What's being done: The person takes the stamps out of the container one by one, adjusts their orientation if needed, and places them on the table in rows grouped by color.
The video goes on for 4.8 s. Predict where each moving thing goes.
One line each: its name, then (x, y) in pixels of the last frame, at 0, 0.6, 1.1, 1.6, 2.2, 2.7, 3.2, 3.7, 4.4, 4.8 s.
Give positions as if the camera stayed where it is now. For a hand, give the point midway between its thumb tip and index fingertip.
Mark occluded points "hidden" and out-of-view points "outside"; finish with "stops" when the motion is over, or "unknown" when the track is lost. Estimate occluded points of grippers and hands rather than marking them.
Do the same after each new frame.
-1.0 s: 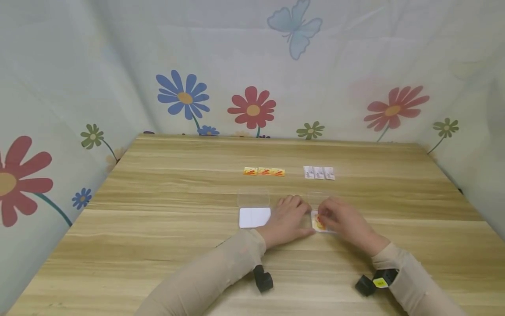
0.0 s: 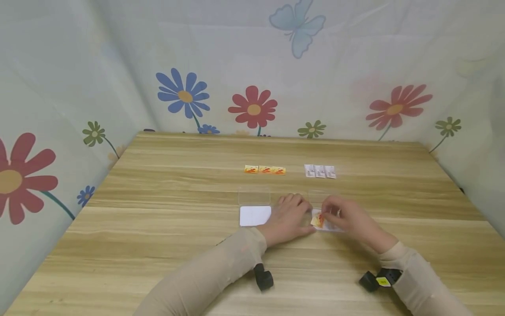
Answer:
yellow and red stamp: (318, 220) (321, 215) (322, 202) (320, 190) (317, 177) (312, 168) (306, 166) (301, 168) (295, 170) (293, 172)
right hand: (316, 213) (319, 208) (322, 197) (319, 186) (316, 172) (313, 165) (306, 163) (301, 165) (297, 168) (295, 169)

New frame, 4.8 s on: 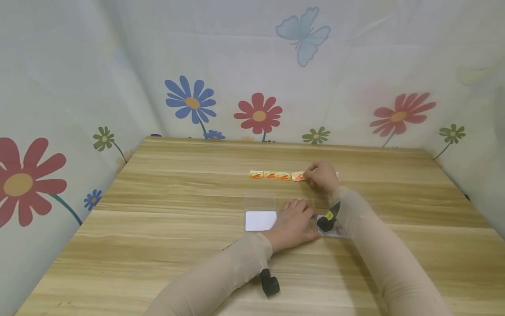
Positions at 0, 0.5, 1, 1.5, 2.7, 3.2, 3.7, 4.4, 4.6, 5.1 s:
right hand: (300, 174) (300, 175) (301, 175) (307, 171) (314, 179) (317, 188) (319, 196) (329, 210) (330, 213) (332, 217)

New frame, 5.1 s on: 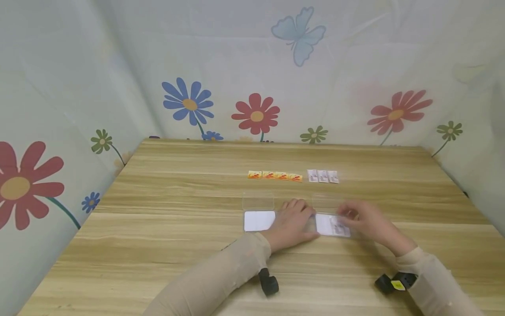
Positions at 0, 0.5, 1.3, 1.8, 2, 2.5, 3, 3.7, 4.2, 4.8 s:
white and pink stamp: (339, 228) (339, 228) (339, 226) (338, 226) (338, 226) (337, 225) (339, 223) (341, 219) (348, 209) (356, 194)
right hand: (331, 216) (331, 217) (330, 218) (330, 218) (331, 217) (333, 215) (334, 213) (338, 208) (343, 197) (350, 182)

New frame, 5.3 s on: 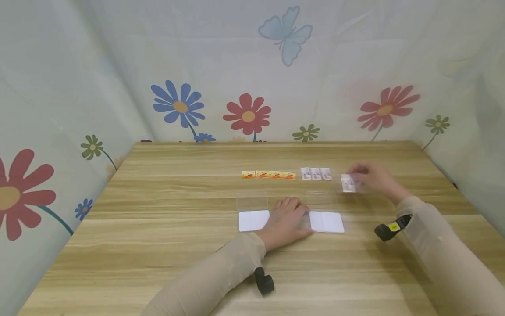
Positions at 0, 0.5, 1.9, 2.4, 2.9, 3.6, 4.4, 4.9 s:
white and pink stamp: (348, 183) (345, 179) (339, 174) stops
right hand: (342, 174) (340, 170) (334, 167) stops

